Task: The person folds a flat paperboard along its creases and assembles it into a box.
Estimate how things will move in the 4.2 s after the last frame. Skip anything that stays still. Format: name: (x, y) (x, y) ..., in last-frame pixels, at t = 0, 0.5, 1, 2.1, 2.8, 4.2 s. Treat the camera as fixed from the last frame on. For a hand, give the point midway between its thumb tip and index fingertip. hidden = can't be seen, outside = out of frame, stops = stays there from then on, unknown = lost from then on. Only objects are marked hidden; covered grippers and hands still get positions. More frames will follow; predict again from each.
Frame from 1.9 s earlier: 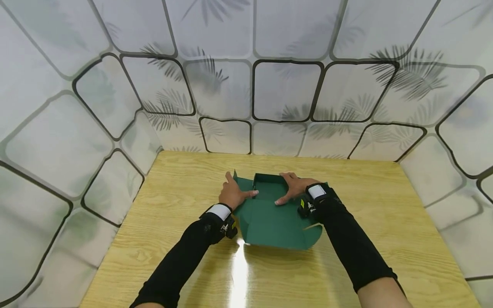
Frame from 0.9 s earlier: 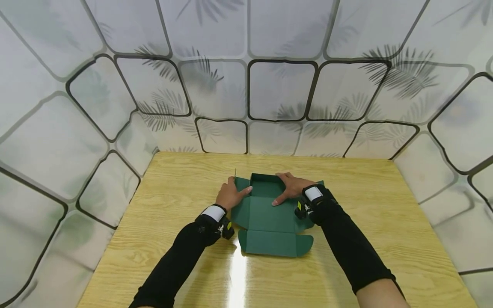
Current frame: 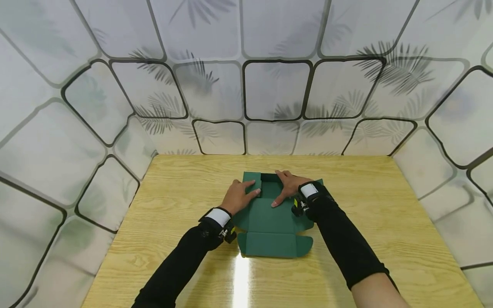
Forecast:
green paperboard box: (273, 216) (273, 215) (274, 216) (272, 215) (271, 216) (273, 201)
left hand: (256, 186) (257, 187) (250, 182) (250, 186) (252, 178) (246, 189)

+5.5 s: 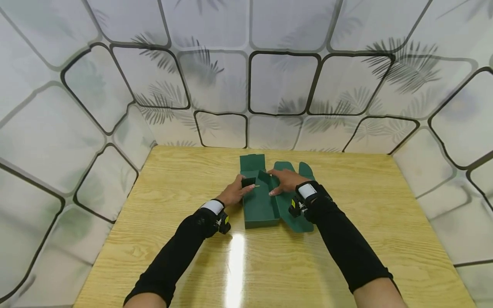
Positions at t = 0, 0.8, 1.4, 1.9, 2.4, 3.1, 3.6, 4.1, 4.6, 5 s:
green paperboard box: (272, 197) (272, 197) (272, 197) (271, 198) (272, 201) (271, 204) (271, 203) (275, 202) (277, 204) (276, 213)
right hand: (268, 183) (268, 184) (268, 184) (267, 185) (267, 185) (263, 187) (261, 182) (262, 184) (265, 190) (273, 197)

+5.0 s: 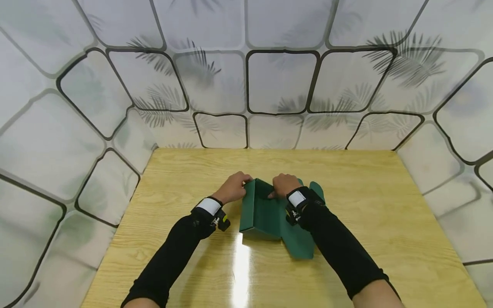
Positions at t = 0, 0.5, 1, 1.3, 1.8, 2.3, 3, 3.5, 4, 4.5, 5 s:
green paperboard box: (277, 214) (285, 216) (283, 215) (284, 216) (283, 215) (283, 215) (283, 219) (284, 220) stops
left hand: (249, 187) (259, 189) (256, 200) (258, 200) (259, 199) (260, 199) (262, 198) (258, 202) (257, 202) (259, 203) (261, 203)

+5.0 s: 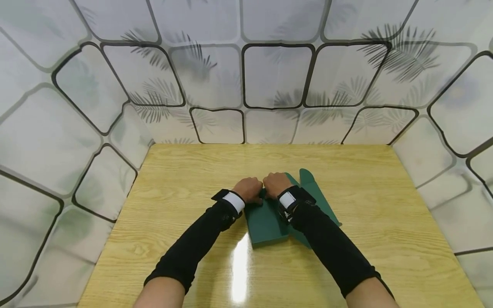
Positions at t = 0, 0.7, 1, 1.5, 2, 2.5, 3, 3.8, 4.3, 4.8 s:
green paperboard box: (280, 216) (276, 182) (274, 181) (277, 180) (275, 185) (271, 181) stops
left hand: (258, 198) (251, 192) (249, 185) (256, 174) (254, 166) (254, 169) (257, 167) (256, 167) (241, 152) (238, 149)
right hand: (269, 195) (281, 167) (307, 164) (299, 165) (295, 164) (288, 166) (281, 172) (282, 164) (300, 147) (295, 146)

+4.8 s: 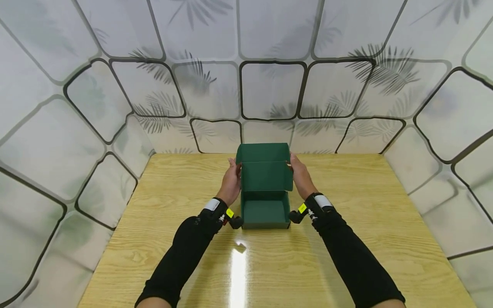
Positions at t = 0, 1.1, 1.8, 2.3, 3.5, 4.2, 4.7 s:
left hand: (236, 156) (246, 159) (250, 176) (242, 181) (253, 188) stops
right hand: (289, 153) (285, 154) (283, 168) (277, 180) (276, 193) (279, 188) (279, 188)

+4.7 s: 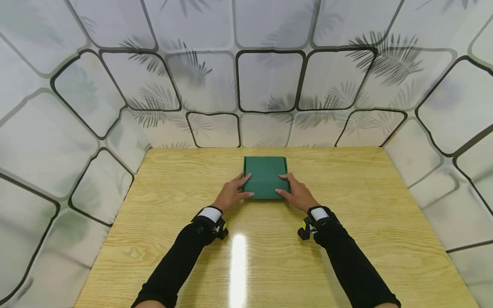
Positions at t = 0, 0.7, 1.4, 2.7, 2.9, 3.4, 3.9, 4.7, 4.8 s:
left hand: (252, 184) (252, 182) (255, 185) (249, 176) (251, 175) (251, 183) (247, 169) stops
right hand: (278, 183) (277, 181) (275, 184) (282, 177) (284, 175) (282, 185) (281, 177) (286, 171) (286, 171)

